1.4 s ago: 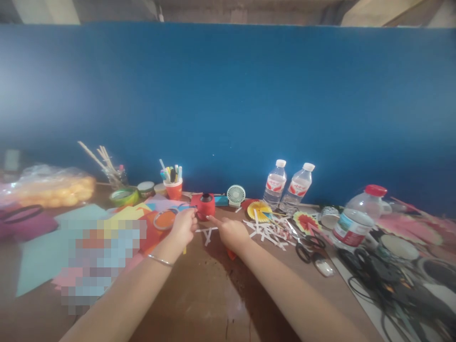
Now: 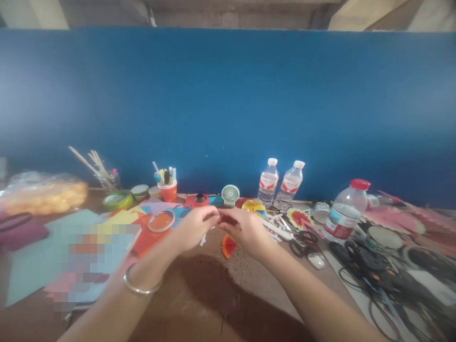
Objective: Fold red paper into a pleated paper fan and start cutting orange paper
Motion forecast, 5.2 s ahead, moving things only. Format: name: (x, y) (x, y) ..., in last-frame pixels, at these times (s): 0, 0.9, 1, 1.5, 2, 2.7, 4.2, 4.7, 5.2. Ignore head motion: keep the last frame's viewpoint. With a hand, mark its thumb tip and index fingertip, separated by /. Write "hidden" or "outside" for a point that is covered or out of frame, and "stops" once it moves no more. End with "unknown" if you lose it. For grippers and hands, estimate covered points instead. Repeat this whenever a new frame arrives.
red-orange pleated paper fan: (228, 246) (228, 246) (228, 246) (228, 246) (228, 246) (226, 236) (233, 228) (227, 229) (228, 228)
left hand: (220, 217)/(216, 226) (208, 211)/(206, 217) (207, 212)/(205, 217) (224, 233)/(225, 237) (225, 239)/(223, 245) (224, 230)/(222, 231) (230, 228)/(227, 233) (228, 229)/(228, 233) (227, 228)/(228, 232)
right hand: (222, 225)/(216, 213) (303, 204)/(303, 208) (312, 208)/(310, 212) (227, 230)/(223, 226) (238, 243)/(236, 245) (236, 235)/(234, 239) (235, 229)/(235, 229) (236, 231)/(236, 235) (232, 233)/(233, 236)

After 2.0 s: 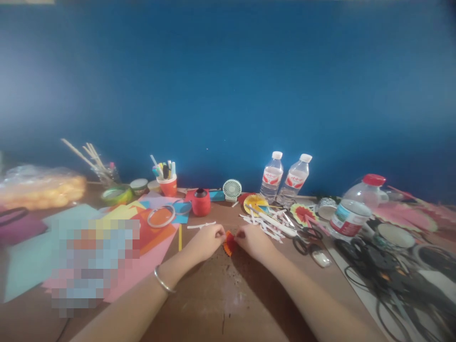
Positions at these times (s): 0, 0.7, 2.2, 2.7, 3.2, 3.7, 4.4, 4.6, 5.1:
red-orange pleated paper fan: (229, 243) (227, 235) (234, 228) (228, 228) (229, 227) (231, 228) (235, 230) (233, 231) (231, 235)
left hand: (226, 236)/(224, 241) (224, 227)/(222, 227) (231, 225)/(227, 230) (229, 226)/(229, 230) (228, 225)/(228, 229) (231, 227)/(231, 231) (232, 229)/(232, 229) (231, 228)/(229, 230) (231, 232)/(227, 237)
right hand: (239, 239)/(237, 241) (237, 231)/(235, 236) (236, 226)/(236, 226) (238, 228)/(237, 232) (233, 230)/(234, 233) (234, 230)/(242, 234) (235, 232)/(241, 233) (234, 230)/(237, 234) (235, 229)/(240, 236)

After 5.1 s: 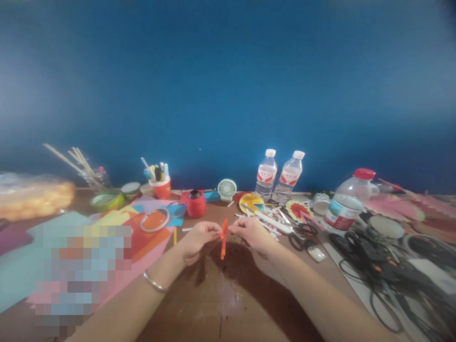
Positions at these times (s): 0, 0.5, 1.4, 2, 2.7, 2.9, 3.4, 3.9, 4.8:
red-orange pleated paper fan: (224, 237) (229, 256) (225, 245) (225, 243) (224, 232) (225, 229) (226, 228) (227, 227) (222, 226)
left hand: (225, 233)/(222, 238) (226, 245)/(224, 249) (224, 231)/(223, 237) (225, 230)/(218, 239) (222, 223)/(221, 230) (221, 224)/(221, 229) (221, 224)/(221, 231) (225, 226)/(226, 227) (222, 225)/(221, 231)
right hand: (230, 230)/(235, 236) (229, 239)/(230, 244) (232, 236)/(226, 236) (231, 232)/(226, 232) (231, 227)/(228, 232) (230, 228)/(226, 232) (229, 231)/(227, 235) (230, 229)/(228, 233) (230, 233)/(225, 238)

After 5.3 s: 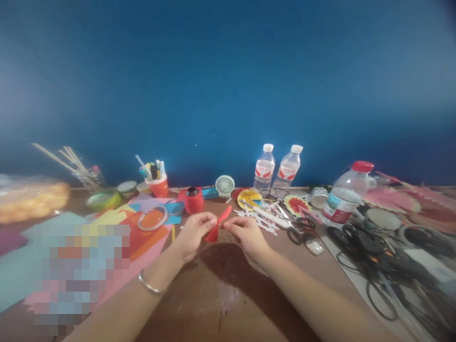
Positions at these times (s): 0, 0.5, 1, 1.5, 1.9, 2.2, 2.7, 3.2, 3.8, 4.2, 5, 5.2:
red-orange pleated paper fan: (217, 224) (226, 250) (217, 249) (209, 224) (220, 260) (206, 219) (224, 262) (209, 224) (210, 221) (221, 260) (217, 229) (215, 233)
left hand: (218, 219)/(215, 226) (219, 256)/(220, 261) (222, 244)/(219, 250) (212, 222)/(206, 231) (220, 260)/(219, 263) (210, 216)/(209, 223) (222, 265)/(222, 266) (211, 221)/(207, 227) (212, 219)/(212, 227) (218, 260)/(217, 262) (218, 230)/(216, 239) (216, 234)/(214, 239)
right hand: (226, 225)/(225, 231) (228, 231)/(230, 235) (228, 228)/(225, 234) (226, 230)/(224, 236) (226, 230)/(227, 236) (227, 233)/(225, 240) (226, 235)/(228, 240) (226, 227)/(226, 234) (224, 233)/(222, 238) (225, 235)/(225, 239) (223, 239)/(222, 244) (225, 233)/(225, 239)

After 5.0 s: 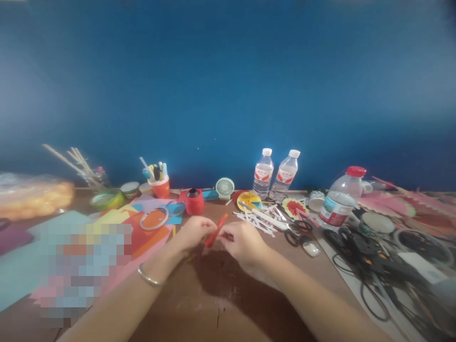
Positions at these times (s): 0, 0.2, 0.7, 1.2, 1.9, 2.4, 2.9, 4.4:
red-orange pleated paper fan: (217, 230) (214, 233) (210, 220) (213, 236) (216, 227) (220, 230) (222, 230) (223, 236)
left hand: (217, 230)/(215, 240) (215, 234)/(214, 239) (211, 217)/(213, 225) (214, 236)/(209, 242) (217, 224)/(217, 230) (220, 225)/(218, 234) (225, 231)/(223, 229) (225, 237)/(222, 240)
right hand: (222, 238)/(221, 244) (224, 233)/(224, 239) (221, 234)/(225, 242) (220, 243)/(221, 248) (225, 233)/(222, 227) (227, 229)/(224, 227) (227, 230)/(224, 229) (231, 234)/(227, 237)

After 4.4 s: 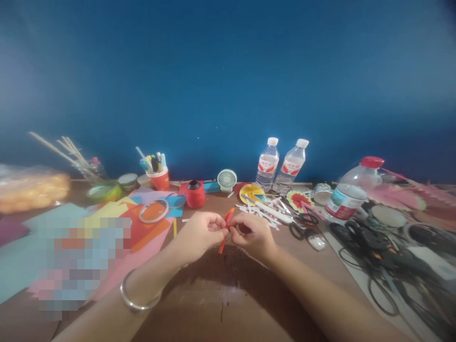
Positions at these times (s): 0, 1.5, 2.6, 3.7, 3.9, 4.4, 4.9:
red-orange pleated paper fan: (226, 230) (230, 208) (242, 203) (234, 217) (233, 215) (230, 211) (232, 210)
left hand: (228, 231)/(226, 235) (224, 225)/(222, 228) (224, 244)/(219, 251) (230, 219)/(231, 221) stops
right hand: (235, 228)/(230, 231) (231, 224)/(231, 222) (242, 209)/(243, 210) (236, 220)/(235, 223) (234, 222)/(234, 223) (231, 223)/(237, 225) (231, 224)/(233, 222)

